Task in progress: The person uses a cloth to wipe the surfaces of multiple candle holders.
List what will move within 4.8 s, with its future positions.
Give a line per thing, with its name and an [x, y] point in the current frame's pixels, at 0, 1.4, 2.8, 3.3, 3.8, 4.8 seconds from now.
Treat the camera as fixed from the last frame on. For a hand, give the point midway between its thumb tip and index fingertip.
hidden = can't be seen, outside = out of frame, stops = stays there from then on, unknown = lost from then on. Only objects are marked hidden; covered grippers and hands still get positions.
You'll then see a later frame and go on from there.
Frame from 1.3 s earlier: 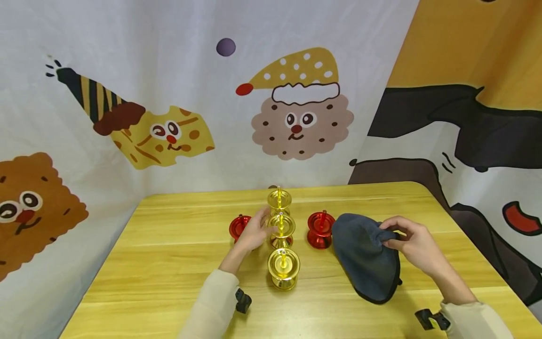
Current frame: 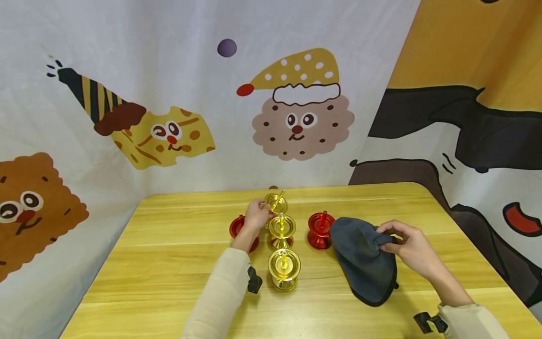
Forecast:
dark gray cleaning cloth: [365, 259] [334, 240] [323, 249] [324, 248] [324, 252] [327, 254]
gold candle holder: [276, 204] [305, 223] [305, 233] [307, 233] stops
left hand: [269, 202] [298, 216] [303, 227] stops
right hand: [381, 240] [337, 216] [316, 229] [318, 230] stops

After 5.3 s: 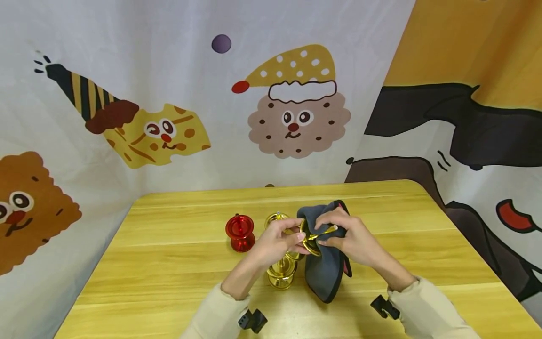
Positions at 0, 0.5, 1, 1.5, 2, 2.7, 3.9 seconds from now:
dark gray cleaning cloth: [325, 254] [331, 255] [330, 251] [326, 258] [332, 257] [336, 255] [323, 252]
right hand: [319, 238] [330, 229] [333, 226] [330, 237] stops

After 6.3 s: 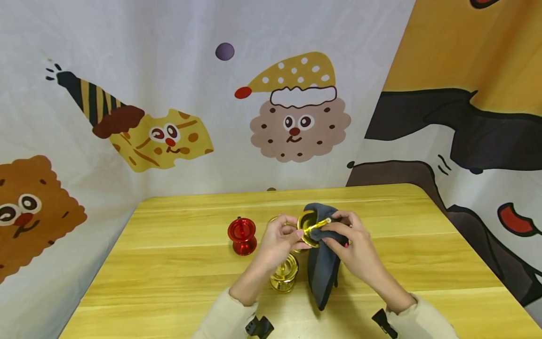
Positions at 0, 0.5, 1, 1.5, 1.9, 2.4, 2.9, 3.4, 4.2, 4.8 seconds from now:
gold candle holder: [307, 232] [305, 229] [305, 226] [303, 223] [309, 222] [307, 225] [307, 226] [304, 220] stops
left hand: [305, 230] [295, 220] [297, 211] [297, 210] [306, 226] [306, 230] [306, 232] [308, 228] [307, 228] [306, 224]
right hand: [325, 237] [344, 223] [334, 229] [329, 226] [331, 218] [325, 225] [324, 231] [321, 224] [323, 225] [325, 222]

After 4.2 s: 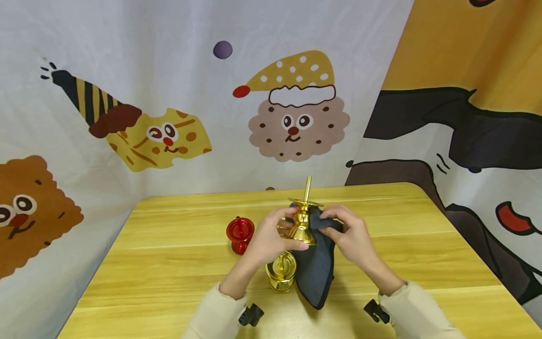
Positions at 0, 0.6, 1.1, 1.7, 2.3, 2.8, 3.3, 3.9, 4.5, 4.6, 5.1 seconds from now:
left hand: [307, 228] [305, 224] [304, 225] [302, 227] [306, 232] [306, 227] [305, 233] [298, 228] [295, 225] [296, 226] [288, 210]

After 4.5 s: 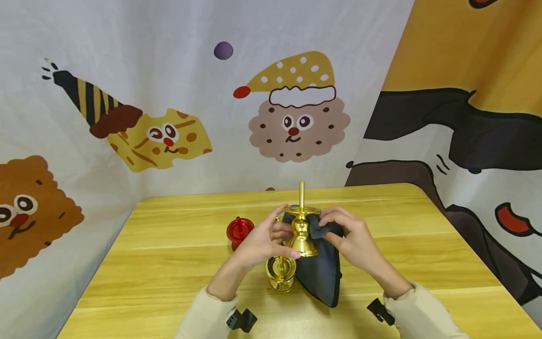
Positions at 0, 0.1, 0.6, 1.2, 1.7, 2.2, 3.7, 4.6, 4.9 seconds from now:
dark gray cleaning cloth: [321, 262] [323, 262] [323, 264] [348, 247] [370, 252] [368, 258] stops
gold candle holder: [302, 229] [300, 230] [299, 230] [274, 191] [270, 195] [273, 201] stops
left hand: [295, 225] [296, 227] [289, 210] [264, 182] [261, 189] [264, 197] [249, 189] [231, 230] [230, 223]
right hand: [322, 232] [321, 232] [321, 234] [362, 218] [385, 220] [383, 229] [382, 232] [381, 232] [383, 227]

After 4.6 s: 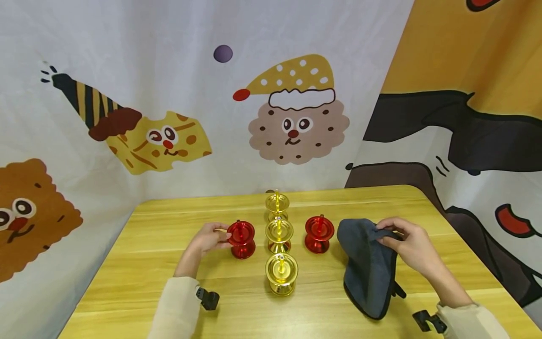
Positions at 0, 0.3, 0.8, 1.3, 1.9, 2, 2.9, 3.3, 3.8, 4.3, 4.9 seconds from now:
dark gray cleaning cloth: [368, 266] [370, 262] [351, 244] [325, 246] [324, 247] [324, 247] [318, 252] [319, 252] [319, 252] [323, 256] [327, 256]
red candle holder: [241, 238] [239, 231] [264, 217] [301, 222] [303, 226] [303, 226] [303, 231] [305, 232] [307, 232] stops
left hand: [231, 232] [230, 226] [254, 211] [294, 215] [299, 221] [299, 221] [308, 226] stops
right hand: [381, 235] [384, 229] [369, 210] [333, 212] [325, 222] [323, 222] [316, 231] [317, 232] [320, 230] [328, 225] [325, 228]

